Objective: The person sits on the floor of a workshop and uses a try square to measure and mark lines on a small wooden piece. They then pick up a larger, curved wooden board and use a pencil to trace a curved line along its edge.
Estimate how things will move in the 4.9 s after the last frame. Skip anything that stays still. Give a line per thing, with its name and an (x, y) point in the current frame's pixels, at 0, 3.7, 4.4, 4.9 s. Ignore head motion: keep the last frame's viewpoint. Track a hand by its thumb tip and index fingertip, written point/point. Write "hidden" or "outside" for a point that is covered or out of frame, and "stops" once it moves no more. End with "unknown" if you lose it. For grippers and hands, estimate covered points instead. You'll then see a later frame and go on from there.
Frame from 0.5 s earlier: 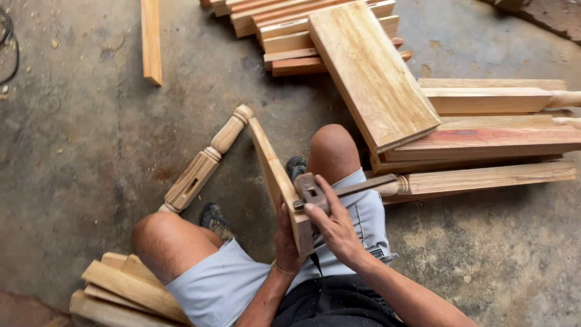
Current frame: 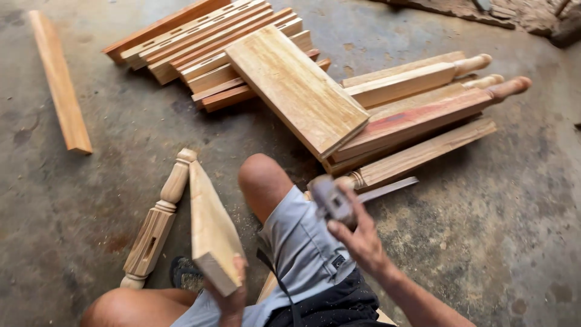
curved-edge wooden board: (212, 227) (193, 171) (192, 158) (180, 153)
rectangular wooden board: (296, 89) (296, 89) (312, 82) (326, 92)
dark wooden marking gauge: (334, 203) (358, 203) stops
pen with dark end: hidden (330, 188) (320, 167) (385, 178)
left hand: (239, 258)/(219, 254) (191, 175)/(173, 175) (186, 156)/(169, 155) (182, 153)/(167, 154)
right hand: (330, 226)/(341, 184) (322, 183)/(317, 189) (321, 144)/(314, 150) (384, 152)/(375, 158)

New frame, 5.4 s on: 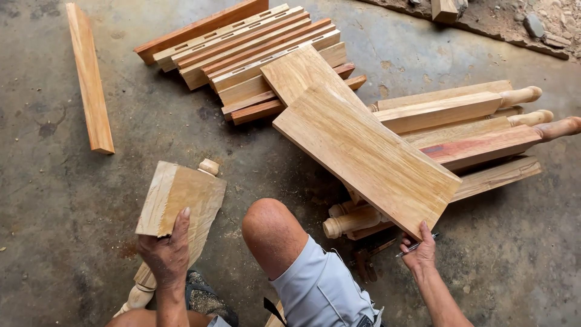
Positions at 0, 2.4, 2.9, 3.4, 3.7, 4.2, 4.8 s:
curved-edge wooden board: (186, 207) outside outside hidden outside (227, 319) (197, 295)
rectangular wooden board: (367, 159) (371, 129) outside outside outside (386, 320) outside
pen with dark end: (417, 245) (441, 193) (355, 267) (372, 313) (437, 266) (393, 229) (372, 234)
left hand: (184, 211)/(168, 208) outside unknown
right hand: (424, 220)/(415, 223) (463, 168)/(456, 169) (336, 256)/(336, 260) (351, 282)/(332, 300) (420, 249)/(394, 250) (381, 226)/(370, 216) (353, 234)/(342, 220)

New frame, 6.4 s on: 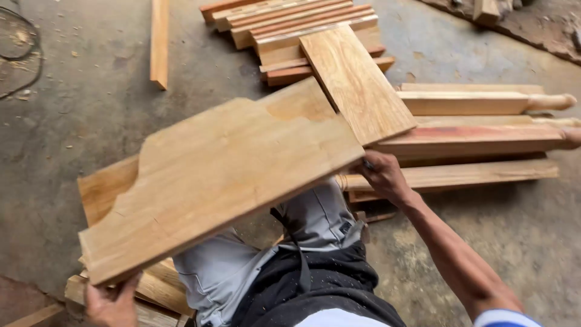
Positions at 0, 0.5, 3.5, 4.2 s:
curved-edge wooden board: (227, 182) (234, 170) (233, 178) (259, 148)
rectangular wooden board: (222, 168) (255, 183) (266, 140) (149, 197)
left hand: (137, 277)/(110, 264) (142, 228)/(105, 214) unknown
right hand: (353, 167)/(350, 161) (360, 174)/(355, 159) (354, 157)/(352, 141) (393, 131)/(393, 136)

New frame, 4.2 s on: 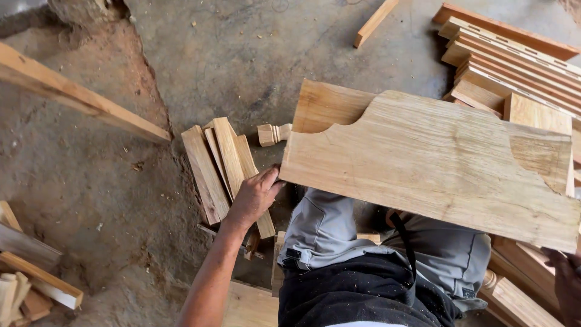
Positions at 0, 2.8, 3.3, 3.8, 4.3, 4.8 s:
curved-edge wooden board: (431, 163) (424, 179) (423, 179) (383, 180) (392, 206) (400, 173)
rectangular wooden board: (436, 150) (436, 166) (428, 164) (392, 162) (391, 191) (343, 128)
pen with dark end: hidden (561, 246) (547, 266) (535, 284) (509, 229) (481, 167)
right hand: (553, 254)/(546, 257) (570, 254)/(535, 232) (543, 272)/(571, 251) (538, 272)/(567, 251) (549, 307)/(562, 276) (478, 159)/(469, 157)

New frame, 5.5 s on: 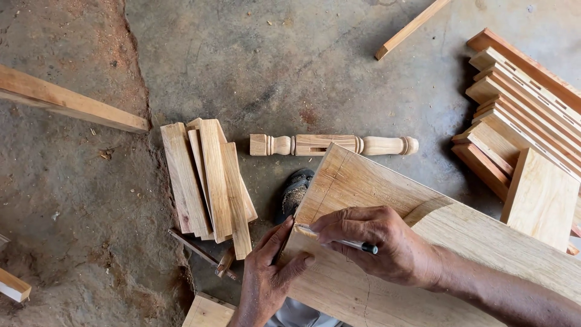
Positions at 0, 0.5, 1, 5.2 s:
curved-edge wooden board: (445, 277) (441, 267) (438, 259) (496, 279)
rectangular wooden board: (372, 186) (401, 210) (426, 231) (402, 200)
pen with dark end: (340, 240) (547, 292) outside outside
right hand: (335, 250)/(324, 239) (516, 268)/(519, 254) outside outside

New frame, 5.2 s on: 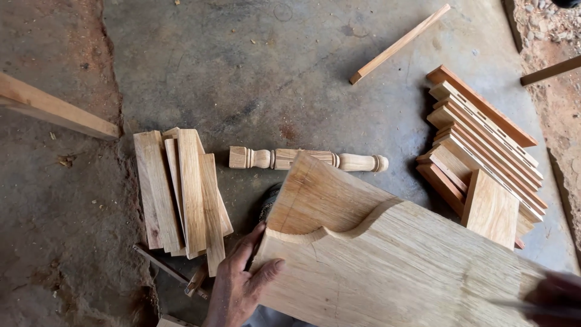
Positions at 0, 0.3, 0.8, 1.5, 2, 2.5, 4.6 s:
curved-edge wooden board: (418, 272) (432, 275) (426, 280) (419, 288) (416, 292) (417, 292) hidden
rectangular wooden board: (340, 200) (354, 202) (350, 199) (344, 202) (338, 198) (340, 210) (505, 245)
pen with dark end: (536, 308) (347, 255) (329, 248) (360, 246) (359, 247) (387, 243) (545, 272)
left hand: (282, 259)/(261, 224) (297, 270)/(278, 230) (298, 273)/(278, 233) (296, 271)/(275, 231) (292, 270)/(272, 233) (286, 272)/(267, 233) unknown
right hand: (576, 313)/(543, 296) (327, 260)/(324, 242) (317, 254)/(305, 244) (341, 256)/(334, 248) (333, 242)/(326, 241) (367, 247)/(362, 236) (519, 258)/(523, 247)

